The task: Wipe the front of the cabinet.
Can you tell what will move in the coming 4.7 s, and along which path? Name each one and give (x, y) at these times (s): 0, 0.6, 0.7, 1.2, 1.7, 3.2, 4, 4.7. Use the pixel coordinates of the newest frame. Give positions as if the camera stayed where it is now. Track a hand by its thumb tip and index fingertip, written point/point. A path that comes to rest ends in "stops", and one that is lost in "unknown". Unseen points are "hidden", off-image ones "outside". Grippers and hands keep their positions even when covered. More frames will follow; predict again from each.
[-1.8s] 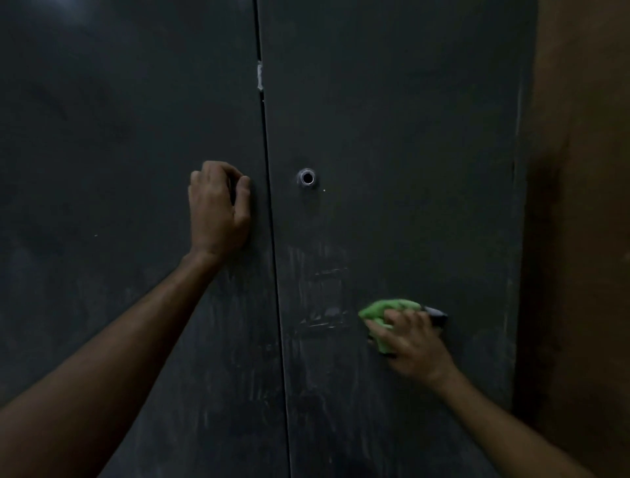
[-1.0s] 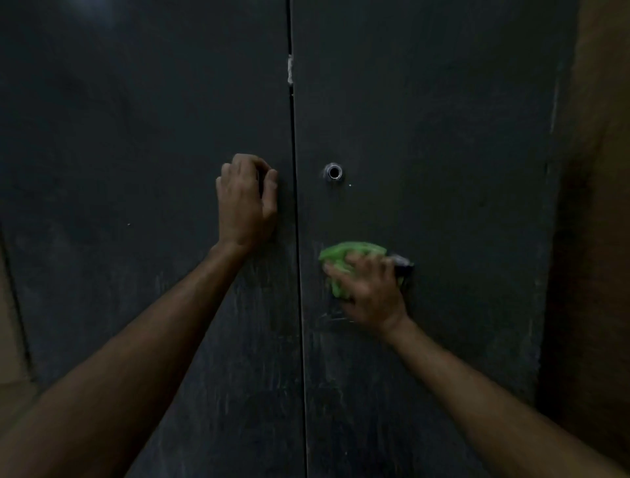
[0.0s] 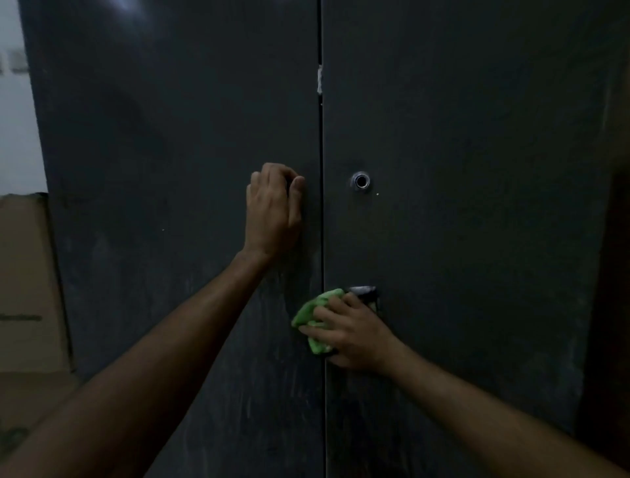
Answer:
green microfiber cloth: (327, 313) (339, 253) (337, 250) (363, 295) (355, 351) (544, 379) (545, 363) (569, 425)
left hand: (294, 178)/(293, 185) (293, 180)/(291, 185) (292, 180)/(291, 185) (293, 185)/(291, 176) (298, 217)/(284, 181) (395, 314)/(407, 269) (396, 315)/(408, 270) (403, 321)/(412, 275)
right hand: (328, 361)/(303, 328) (329, 286)/(318, 262) (317, 281)/(311, 249) (346, 320)/(334, 285) (335, 381)/(327, 340) (496, 374)/(533, 359) (501, 357)/(542, 348) (536, 398)/(576, 404)

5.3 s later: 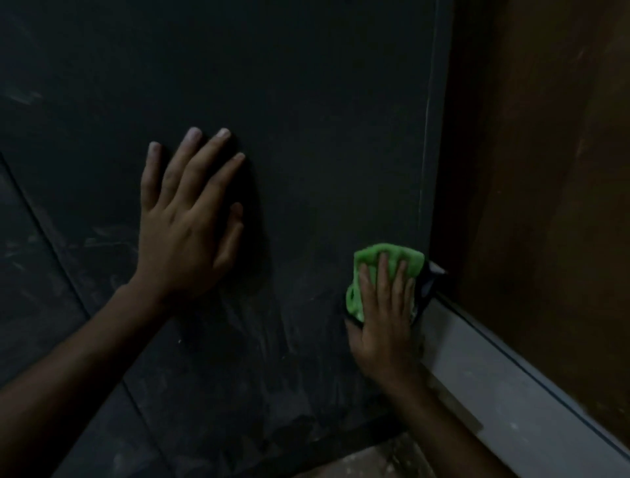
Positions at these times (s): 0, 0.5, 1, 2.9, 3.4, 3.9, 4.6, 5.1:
green microfiber cloth: (388, 279) (378, 302) (417, 314) hidden hidden (336, 448) (287, 443) (330, 423)
left hand: (233, 202)/(230, 152) (205, 222)/(195, 167) (239, 254)/(216, 196) (265, 305)/(268, 258) (264, 338)/(273, 295) (241, 375)/(254, 335) (243, 381)/(257, 337) (242, 379)/(258, 338)
right hand: (341, 303)/(366, 262) (337, 332)/(352, 287) (385, 295)/(418, 293) unknown

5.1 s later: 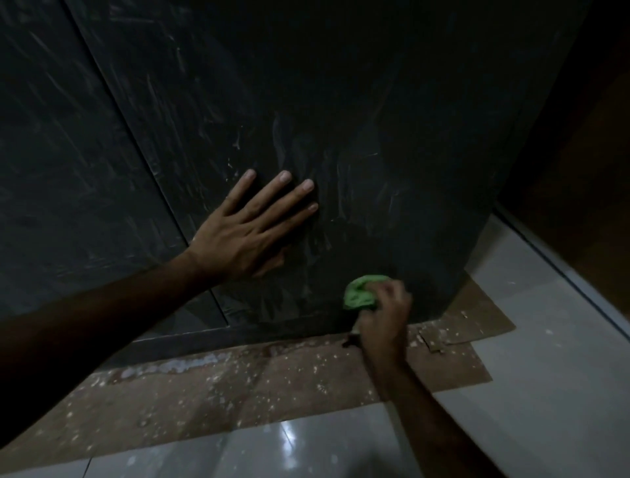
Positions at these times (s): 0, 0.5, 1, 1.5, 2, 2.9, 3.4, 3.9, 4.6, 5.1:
green microfiber cloth: (365, 297) (383, 218) (342, 145) (358, 182) (368, 179) (343, 113) (254, 46) (158, 52) (222, 181) (214, 177)
left hand: (287, 238)/(308, 195) (290, 235)/(299, 174) (265, 154)/(244, 59) (246, 133)/(220, 22) (224, 138)/(199, 38) (193, 134)/(156, 40) (117, 124)/(57, 24) (113, 150)/(62, 63) (126, 150)/(71, 69) (162, 188)/(134, 126)
right hand: (369, 313)/(362, 287) (381, 246)/(386, 208) (349, 194)/(336, 141) (388, 203)/(353, 180) (378, 192)/(355, 163) (344, 139)/(326, 92) (241, 84)/(236, 6) (152, 89)/(122, 19) (221, 210)/(196, 176) (213, 201)/(193, 167)

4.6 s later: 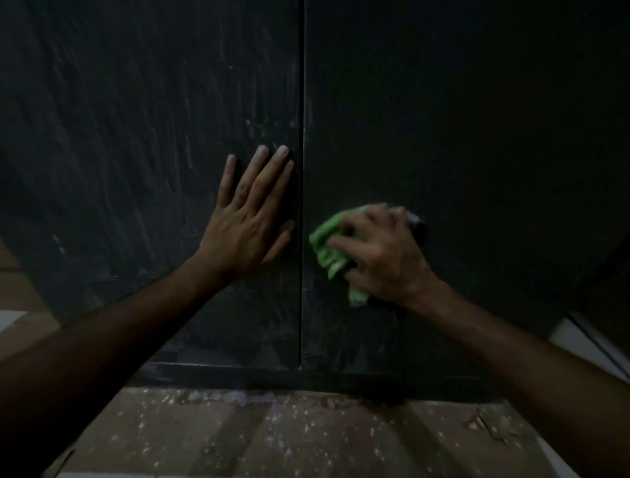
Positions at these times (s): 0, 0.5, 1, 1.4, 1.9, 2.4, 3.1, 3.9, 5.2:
green microfiber cloth: (350, 244) (344, 240) (334, 286) (348, 296) (329, 340) (385, 367) (354, 381) (303, 364) (440, 381)
left hand: (291, 213)/(279, 159) (303, 242)/(301, 198) (293, 282)/(305, 242) (291, 285)/(306, 245) (304, 288)/(309, 245) (311, 296)/(308, 255) (310, 294)/(306, 253) (308, 292)/(308, 255) (306, 291)/(304, 254)
right hand: (343, 266)/(332, 238) (339, 259)/(330, 231) (330, 304)/(314, 280) (343, 316)/(330, 287) (327, 364)/(313, 339) (375, 400)/(368, 370) (344, 401)/(348, 374) (308, 359)/(314, 341) (456, 375)/(469, 363)

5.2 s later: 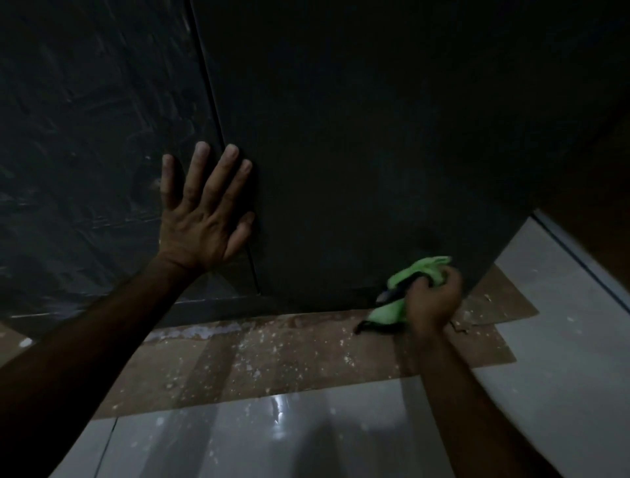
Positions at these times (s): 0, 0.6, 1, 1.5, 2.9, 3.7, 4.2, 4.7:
green microfiber cloth: (408, 288) (446, 282) (440, 203) (381, 164) outside outside hidden hidden
left hand: (248, 207)/(234, 156) (249, 206)/(233, 155) (249, 206)/(234, 155) (250, 206)/(237, 155) (166, 101)/(145, 79) outside outside unknown
right hand: (424, 280)/(437, 267) (459, 270)/(480, 267) (398, 204)/(440, 186) (327, 184)/(367, 138) (260, 54)/outside outside outside outside

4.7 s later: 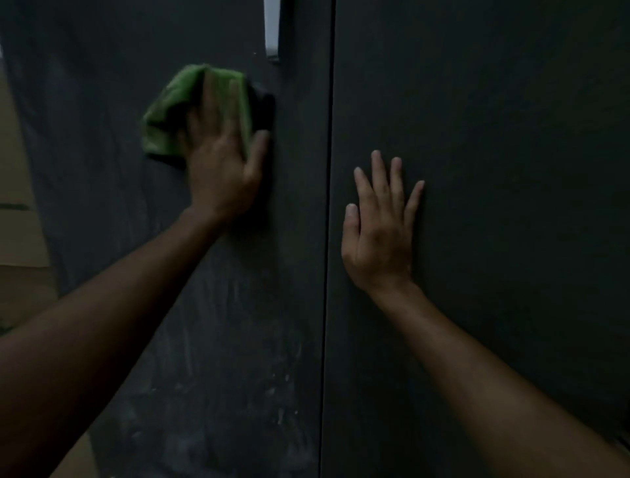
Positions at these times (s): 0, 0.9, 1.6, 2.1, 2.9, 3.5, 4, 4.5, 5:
green microfiber cloth: (202, 114) (84, 136) (99, 176) (106, 156) (91, 112) (119, 273) (137, 281) (187, 280) (187, 308)
left hand: (262, 134)/(233, 89) (144, 149)/(108, 109) (147, 216)/(140, 167) (153, 196)/(148, 149) (151, 130)/(109, 88) (160, 303)/(152, 262) (182, 304)/(178, 266) (225, 304)/(227, 269) (229, 325)/(219, 288)
right hand: (353, 207)/(363, 169) (288, 189)/(291, 153) (289, 190)/(291, 150) (287, 193)/(291, 152) stops

